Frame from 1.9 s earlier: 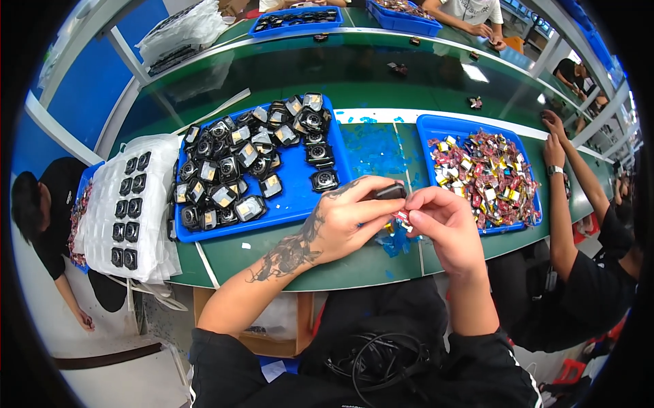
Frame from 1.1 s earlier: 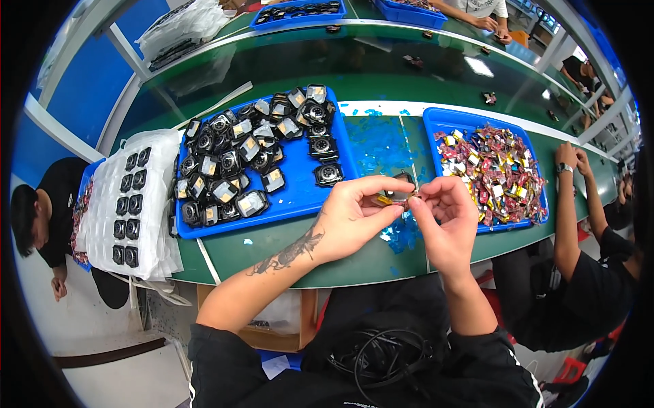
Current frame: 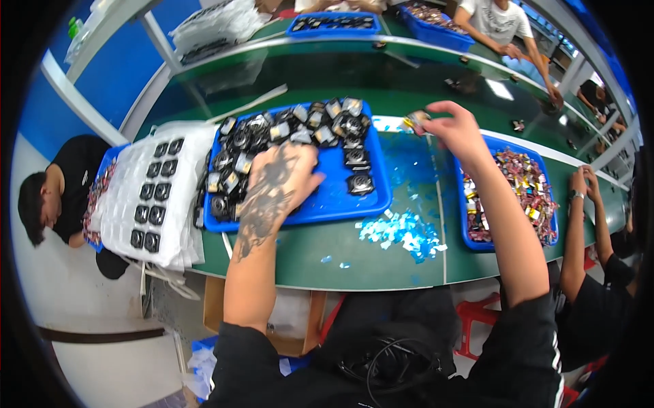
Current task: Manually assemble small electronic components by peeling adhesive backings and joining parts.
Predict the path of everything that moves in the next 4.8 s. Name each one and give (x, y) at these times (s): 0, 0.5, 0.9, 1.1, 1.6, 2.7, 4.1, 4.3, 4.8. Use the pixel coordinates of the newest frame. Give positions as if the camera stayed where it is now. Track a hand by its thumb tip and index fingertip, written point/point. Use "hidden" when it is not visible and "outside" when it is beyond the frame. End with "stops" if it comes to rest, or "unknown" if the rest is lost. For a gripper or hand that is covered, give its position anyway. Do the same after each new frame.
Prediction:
black watch casing with circuit board and battery: (418, 121) (487, 112) stops
black watch casing: (325, 189) (339, 190) (392, 183) (392, 181) (395, 187) (407, 190) (419, 186) (424, 187) (426, 189)
red circuit board with battery: hidden hidden hidden (467, 177) (446, 214) (427, 214) (415, 215) (417, 219) (414, 223)
left hand: (322, 179)/(313, 166) (329, 191)/(330, 178) (392, 185)/(393, 177) (392, 182)/(394, 174) (409, 198)/(418, 184) (418, 218)/(420, 209) (409, 206)/(418, 174) (411, 208)/(422, 175) (411, 210)/(424, 179)
right hand: (424, 129)/(429, 112) (426, 99)/(435, 99) (478, 159)/(481, 157) (473, 181)/(477, 175) (460, 194)/(458, 182) (432, 200)/(436, 194) (422, 200)/(423, 191) (423, 201)/(425, 195) (424, 204)/(432, 203)

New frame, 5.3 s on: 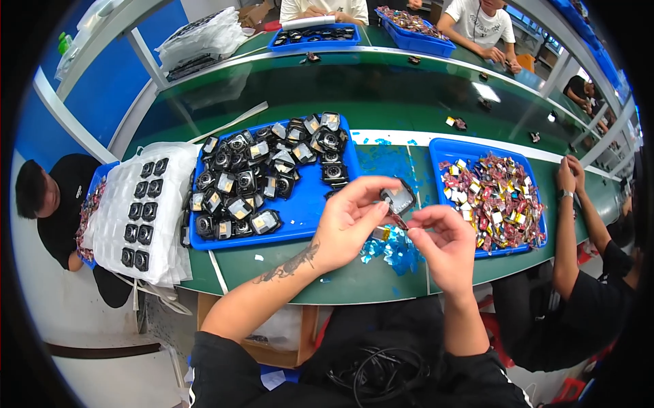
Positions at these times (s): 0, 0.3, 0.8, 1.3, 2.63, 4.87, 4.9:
black watch casing: (398, 198) (403, 208) (397, 227) (409, 222) (405, 223) (418, 120) (418, 120)
red circuit board with battery: (394, 221) (401, 241) (403, 248) (409, 219) (403, 223) (416, 117) (416, 117)
left hand: (384, 205)/(394, 181) (389, 231)/(408, 216) (394, 240)/(405, 226) (401, 237)/(402, 229) (402, 236)/(409, 198) (381, 214)/(370, 202) (382, 214)/(371, 203)
right hand: (409, 233)/(415, 213) (413, 234)/(415, 225) (414, 235)/(413, 229) (426, 224)/(420, 221) (413, 235)/(426, 207) (475, 172)/(467, 157) (471, 179)/(462, 165)

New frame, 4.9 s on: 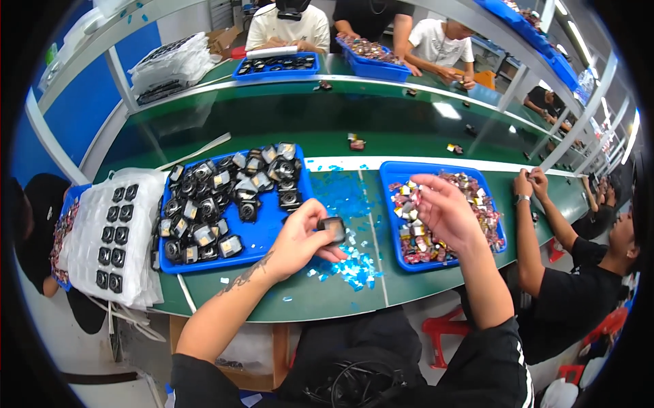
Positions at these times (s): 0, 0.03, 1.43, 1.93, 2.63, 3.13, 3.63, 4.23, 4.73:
black watch casing: (331, 230) (331, 231) (322, 212) (340, 229) (333, 221) (345, 223) (349, 218) (353, 222) (354, 215)
red circuit board with battery: (415, 200) (409, 203) (347, 242) (356, 246) (358, 243) (362, 242) (350, 242) (349, 248) (357, 235)
left hand: (334, 231)/(324, 222) (335, 232)/(324, 222) (349, 235)/(345, 231) (347, 249)/(344, 240) (351, 245)/(348, 237) (348, 237)/(354, 209) (345, 232)/(349, 204) (348, 239)/(355, 211) (343, 225)/(350, 201)
right hand: (422, 186)/(415, 174) (418, 193)/(409, 181) (345, 248)/(350, 232) (358, 244)/(360, 248) (362, 238)/(359, 228) (366, 233)/(364, 228) (353, 230)/(355, 225) (354, 232)/(360, 231) (369, 229)/(376, 221)

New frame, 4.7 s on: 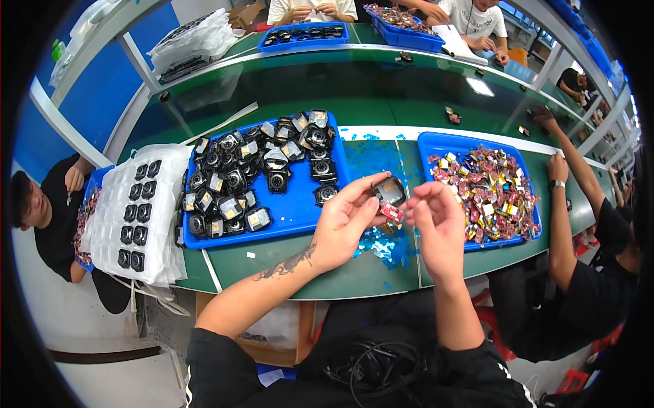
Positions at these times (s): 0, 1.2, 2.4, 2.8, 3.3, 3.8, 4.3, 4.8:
black watch casing: (389, 191) (422, 198) (425, 221) (417, 209) (397, 209) (427, 207) (405, 194) (392, 111)
red circuit board with battery: (391, 212) (424, 222) (424, 236) (420, 222) (397, 222) (420, 224) (404, 204) (383, 112)
left hand: (377, 201)/(385, 176) (374, 229)/(381, 213) (382, 237)/(381, 235) (388, 228)/(395, 207) (390, 228)/(400, 207) (385, 231)/(394, 210) (366, 215)/(366, 179) (312, 182)/(312, 153)
right hand: (405, 207)/(412, 198) (393, 229)/(389, 217) (399, 234)/(400, 226) (403, 223)/(409, 206) (407, 222)/(418, 196) (397, 223)/(406, 198) (387, 209)/(396, 177) (384, 117)/(396, 111)

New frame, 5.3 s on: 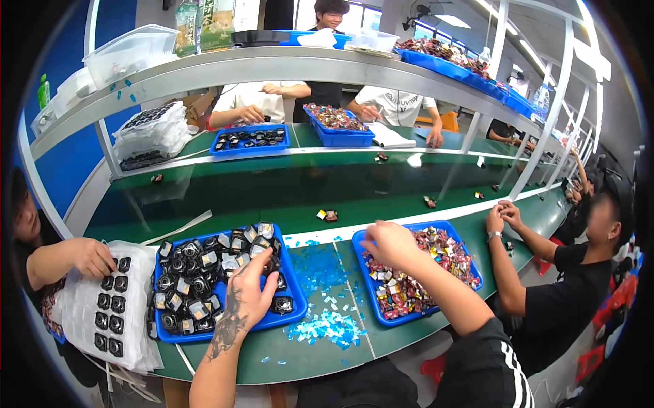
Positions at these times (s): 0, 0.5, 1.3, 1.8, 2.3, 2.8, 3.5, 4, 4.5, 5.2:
black watch casing: (269, 263) (301, 291) (303, 285) (312, 302) (316, 295) (320, 296) (325, 299) (330, 302) (325, 303) (321, 299)
red circuit board with battery: hidden (394, 265) (373, 310) (336, 324) (337, 319) (340, 317) (345, 321) (348, 324) (345, 313) (342, 316)
left hand: (275, 278)/(274, 255) (300, 289)/(303, 280) (319, 305)/(320, 286) (329, 321)/(326, 316) (334, 314)/(333, 310) (334, 314)/(335, 309) (337, 319)/(338, 312) (341, 324)/(343, 316) (342, 323)/(343, 313) (338, 312)/(340, 306)
right hand: (367, 248)/(373, 241) (402, 270)/(399, 261) (377, 294)/(374, 287) (329, 310)/(328, 307) (343, 303)/(344, 300) (346, 302)/(347, 290) (345, 308)/(348, 303) (348, 310)/(351, 304) (353, 306)/(354, 294) (353, 310)/(354, 305)

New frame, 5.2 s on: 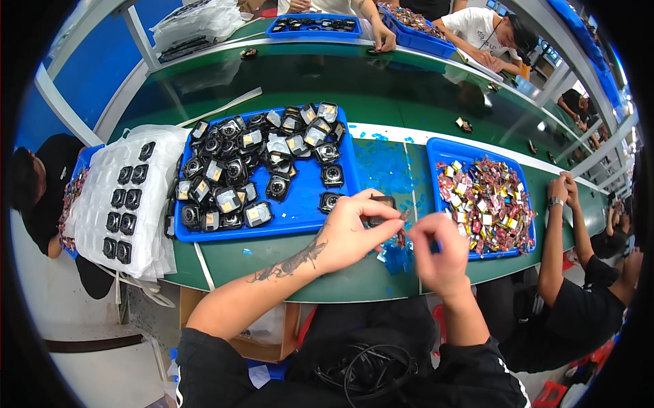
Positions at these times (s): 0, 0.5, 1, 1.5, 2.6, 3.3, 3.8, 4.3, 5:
black watch casing: (381, 207) (388, 216) (398, 199) (401, 199) (394, 197) (394, 206) (400, 227) (400, 219) (399, 216)
red circuit board with battery: (402, 234) (407, 230) (399, 220) (395, 225) (391, 221) (405, 226) (399, 232) (399, 215) (393, 217)
left hand: (398, 227)/(401, 220) (397, 227)/(407, 214) (389, 218)/(398, 177) (391, 219)/(403, 185) (385, 200)/(392, 176) (386, 224)/(404, 210) (395, 247)/(404, 234) (397, 238)/(406, 210) (395, 231)/(404, 202)
right hand: (415, 228)/(419, 223) (430, 219)/(430, 214) (406, 216)/(405, 206) (404, 213)/(404, 207) (386, 225)/(403, 207) (417, 227)/(418, 216) (419, 232)/(417, 233) (409, 229)/(422, 215) (403, 228)/(418, 205)

